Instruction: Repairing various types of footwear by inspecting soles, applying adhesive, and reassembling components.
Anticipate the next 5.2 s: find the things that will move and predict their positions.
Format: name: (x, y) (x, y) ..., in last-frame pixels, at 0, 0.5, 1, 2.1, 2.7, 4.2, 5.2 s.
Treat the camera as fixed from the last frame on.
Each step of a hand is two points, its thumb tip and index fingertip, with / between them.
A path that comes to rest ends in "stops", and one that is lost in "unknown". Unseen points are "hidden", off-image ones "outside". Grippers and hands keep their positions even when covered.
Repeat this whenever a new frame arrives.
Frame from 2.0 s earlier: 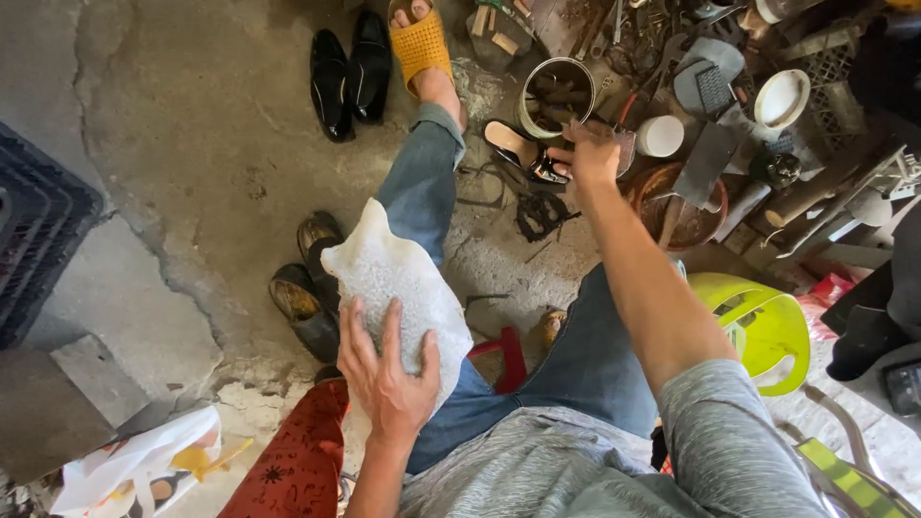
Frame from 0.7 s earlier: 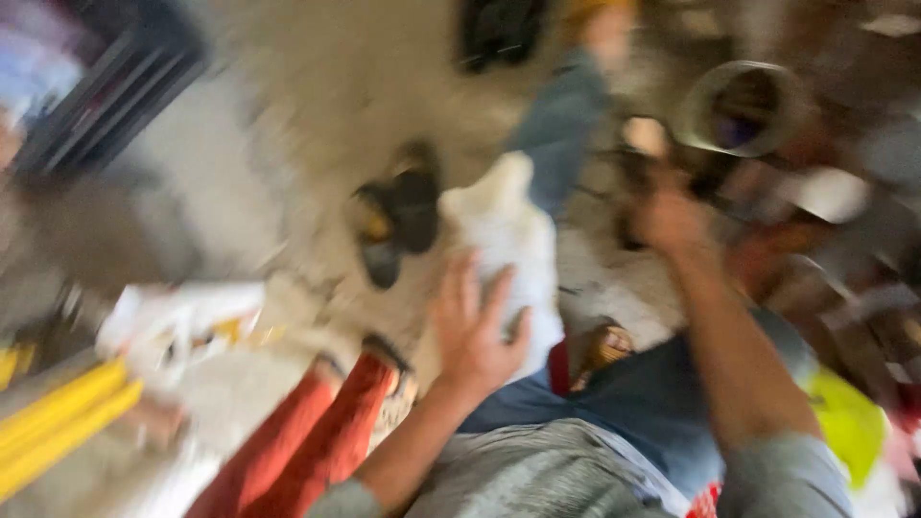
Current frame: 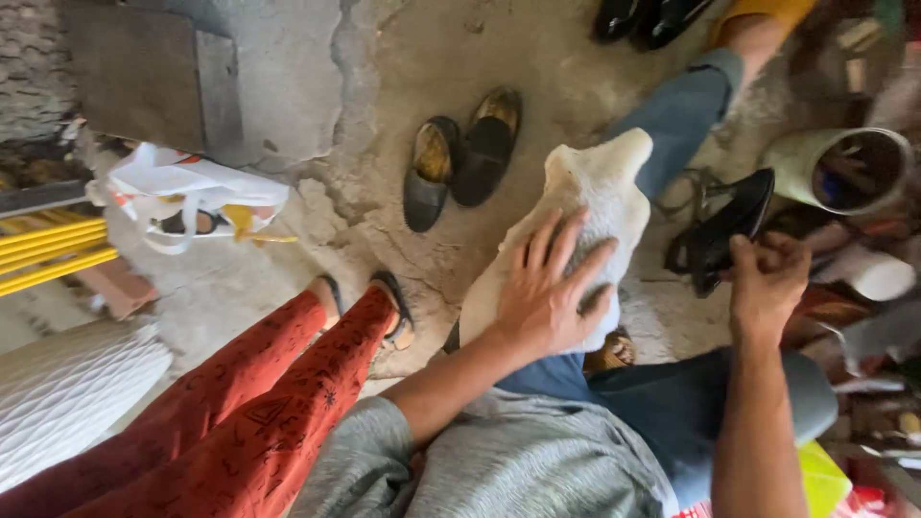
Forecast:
black patent mule with buckle: (727, 230) (711, 412) outside outside outside (416, 383) (391, 230)
left hand: (610, 290)/(612, 242) (619, 408)/(631, 323) outside outside/(678, 486) outside (422, 346)/(402, 301) (395, 181)/(364, 162)
right hand: (737, 240)/(760, 241) (740, 431)/(736, 453) outside outside/(662, 477) outside (762, 517)/(772, 496) (690, 440)/(733, 425)

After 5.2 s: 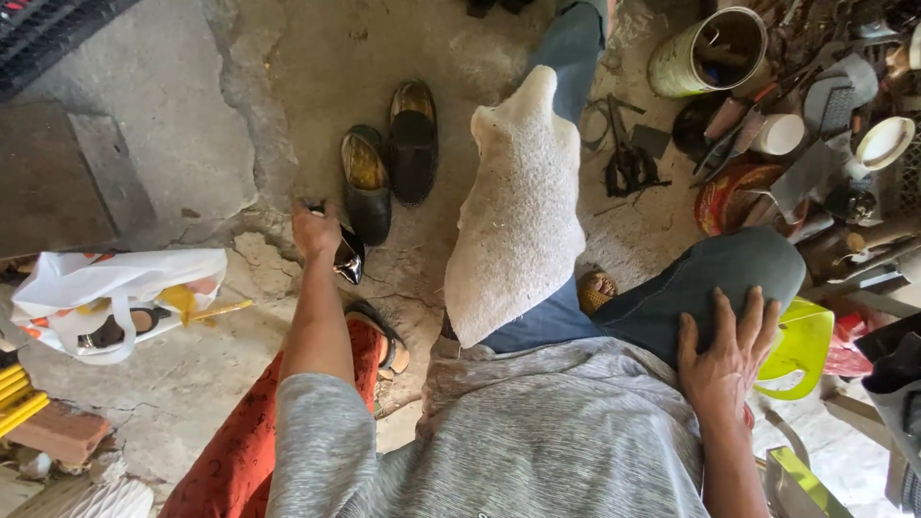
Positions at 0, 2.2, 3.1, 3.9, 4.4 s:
black patent mule with buckle: (343, 250) (330, 216) stops
black patent mule with buckle: (122, 327) (122, 353) (297, 180) (293, 186) (293, 186)
left hand: (330, 200)/(291, 192) (132, 377)/(139, 368) (269, 233)/(265, 212) (552, 208)/(531, 163) (609, 183)/(577, 137)
right hand: (688, 319)/(717, 290) (789, 307)/(822, 308) (765, 333)/(803, 313) (739, 274)/(728, 261) (805, 211)/(854, 191)

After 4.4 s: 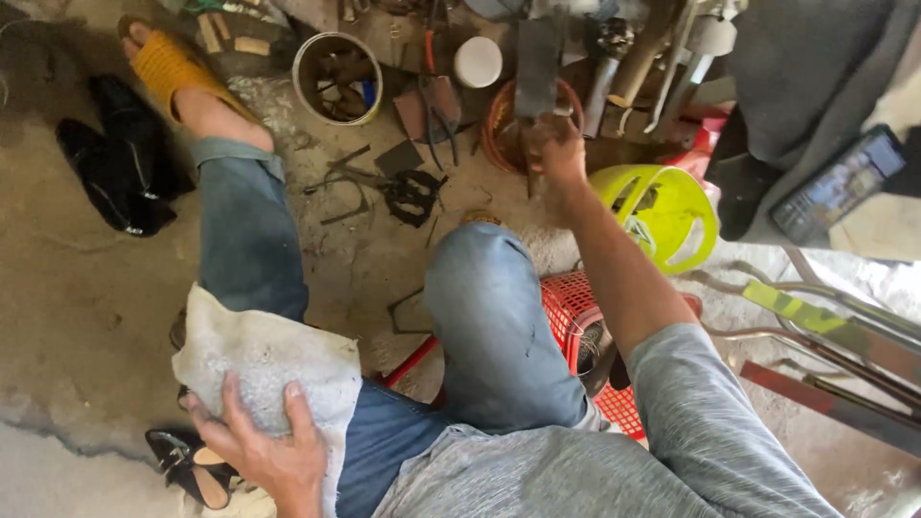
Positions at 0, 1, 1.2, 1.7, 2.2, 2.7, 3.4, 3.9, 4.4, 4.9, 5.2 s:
dark rectangular slab: (538, 66) (549, 123) (542, 127) stops
black-handled pliers: (437, 125) (437, 125) (437, 125) (437, 125) (437, 125) (437, 125) (437, 125) (437, 125) (434, 109) (456, 152) (458, 127)
left hand: (290, 385)/(234, 375) (288, 385)/(231, 375) (287, 382)/(230, 373) (289, 390)/(229, 383) (291, 405)/(247, 386) (296, 413)/(273, 389) (294, 409)/(253, 393) (266, 410)/(245, 387) stops
right hand: (536, 144)/(559, 86) (567, 173)/(577, 161) (559, 188)/(569, 174) (449, 205)/(451, 175) (477, 330)/(481, 288) (434, 449)/(424, 429) (415, 261)/(402, 219) (405, 134)/(441, 69) (411, 134)/(433, 53) (430, 189)/(450, 116) (429, 155)/(442, 83)

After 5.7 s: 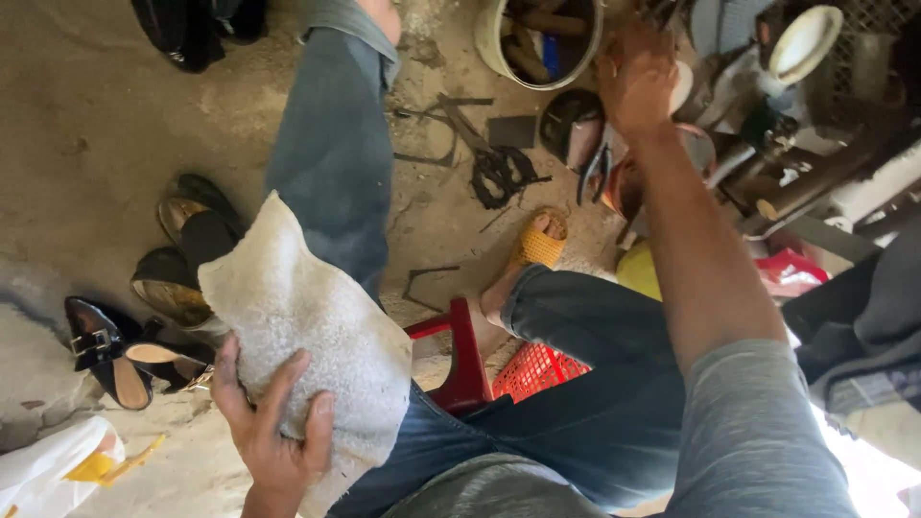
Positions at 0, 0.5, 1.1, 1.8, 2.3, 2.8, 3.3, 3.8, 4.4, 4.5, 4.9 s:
small metal knife blade: hidden (638, 42) (540, 353) (342, 416) (343, 375) (343, 371) (357, 419) outside outside outside outside
small rubber heel piece: hidden hidden hidden hidden hidden (682, 52) (716, 349) outside outside outside outside
left hand: (322, 396)/(303, 358) (319, 399)/(300, 361) (372, 467)/(364, 455) (348, 417)/(334, 404) (345, 383)/(328, 371) (346, 377)/(335, 359) (365, 417)/(354, 405) outside outside outside outside
right hand: (599, 54)/(612, 29) (608, 38)/(631, 25) (551, 371)/(553, 338) (642, 175)/(652, 158) (643, 60)/(658, 32) (657, 67)/(672, 62) (717, 360)/(730, 334) outside outside outside outside

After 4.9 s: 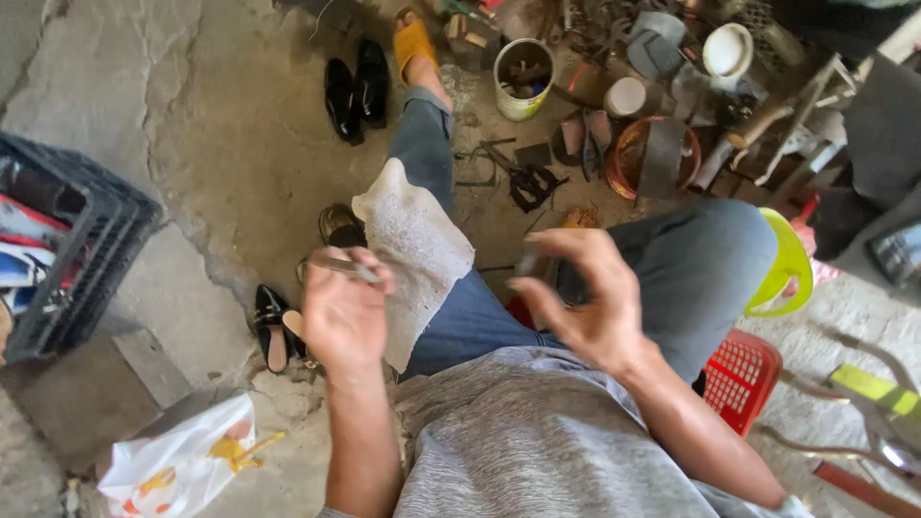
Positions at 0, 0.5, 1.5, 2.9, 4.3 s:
black dress shoe with red sole: (343, 99) (343, 99) (265, 109) (222, 306) (401, 221)
small metal knife blade: (345, 268) (322, 202) (296, 202) hidden (348, 371)
small rubber heel piece: (527, 263) (646, 220) (625, 199) (483, 393) (483, 381)
left hand: (332, 274)/(339, 254) (328, 186)/(327, 185) (290, 174)/(297, 198) (379, 385)/(354, 294) (371, 377)/(384, 336)
right hand: (517, 281)/(537, 236) (620, 214)/(642, 190) (599, 200)/(619, 169) (489, 442)/(488, 361) (513, 411)/(492, 369)

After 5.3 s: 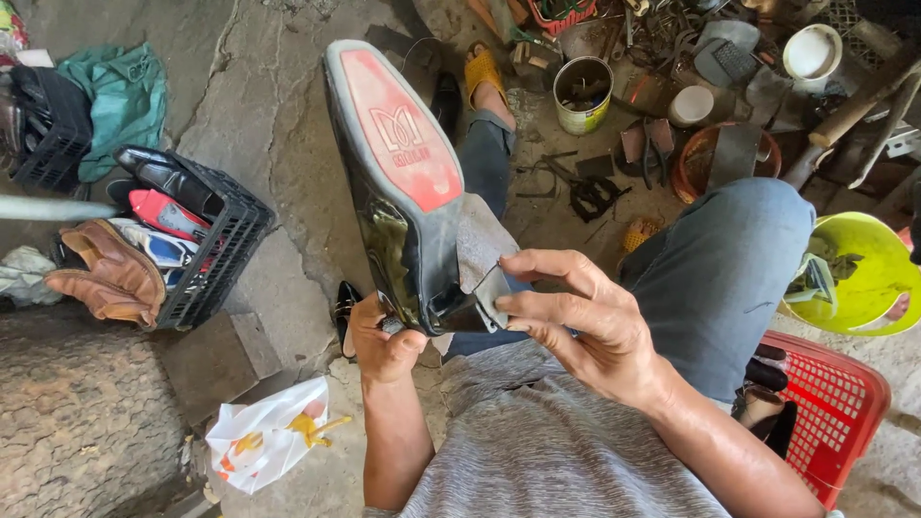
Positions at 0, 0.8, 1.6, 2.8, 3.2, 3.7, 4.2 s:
black dress shoe with red sole: (403, 187) (359, 197) (408, 245) (476, 223) (469, 294) (450, 256) (376, 190)
small metal knife blade: (390, 324) hidden hidden (438, 335) (450, 361) (427, 324) (380, 229)
small rubber heel piece: (494, 295) (493, 287) (523, 284) (518, 263) (532, 238) (539, 225) (590, 159)
left hand: (416, 336)/(421, 303) (428, 328)/(420, 290) (440, 341)/(417, 328) (415, 298)/(454, 312) (419, 333)/(487, 367) (423, 290)/(446, 290) (367, 192)/(380, 217)
right hand: (526, 324)/(503, 306) (504, 327)/(506, 295) (528, 315)/(529, 285) (518, 296)/(515, 260) (539, 273)/(527, 238) (561, 220)/(550, 229) (591, 153)/(604, 157)

